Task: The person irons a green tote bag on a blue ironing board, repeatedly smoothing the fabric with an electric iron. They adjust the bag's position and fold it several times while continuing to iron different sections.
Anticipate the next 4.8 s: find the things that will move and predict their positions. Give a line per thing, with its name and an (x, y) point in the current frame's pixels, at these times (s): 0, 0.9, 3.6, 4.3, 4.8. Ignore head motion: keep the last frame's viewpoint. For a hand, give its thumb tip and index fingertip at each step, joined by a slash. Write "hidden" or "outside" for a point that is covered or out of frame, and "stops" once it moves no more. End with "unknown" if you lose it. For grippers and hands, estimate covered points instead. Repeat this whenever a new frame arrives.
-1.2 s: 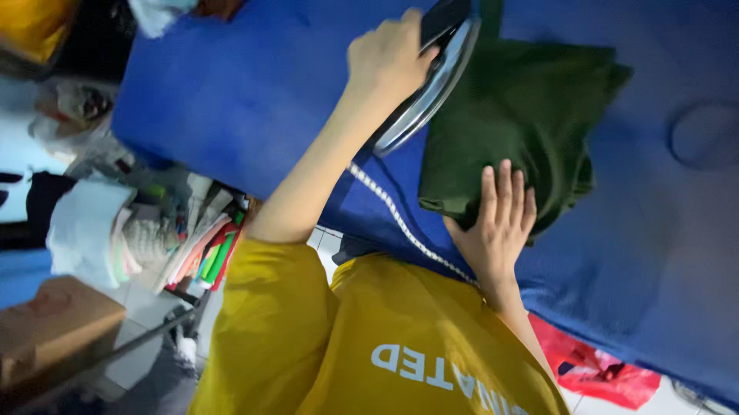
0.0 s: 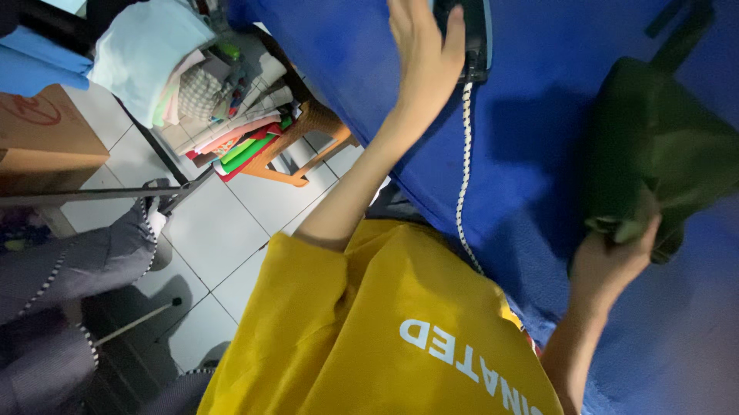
dark green fabric tote bag: (658, 150) (560, 240) (579, 164) (567, 177) (552, 189)
left hand: (455, 23)/outside (511, 147)/(527, 147) unknown
right hand: (607, 229)/(638, 192) (700, 305)/(663, 277) (585, 249)/(639, 239) (575, 241)/(645, 241) (539, 296)/(588, 273)

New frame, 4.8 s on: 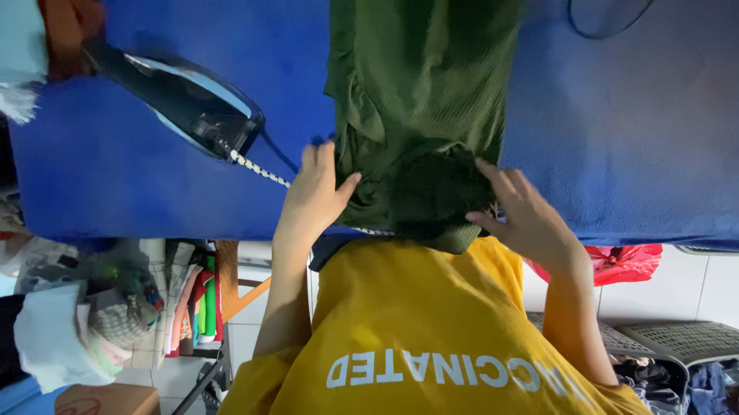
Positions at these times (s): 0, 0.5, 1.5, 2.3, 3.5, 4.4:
black and light-blue electric iron: (185, 104) (185, 104) (185, 104) (185, 104) (185, 104) (419, 27)
dark green fabric tote bag: (418, 110) (420, 90) (424, 96) stops
left hand: (354, 169)/(327, 127) outside outside outside outside (401, 18)/outside

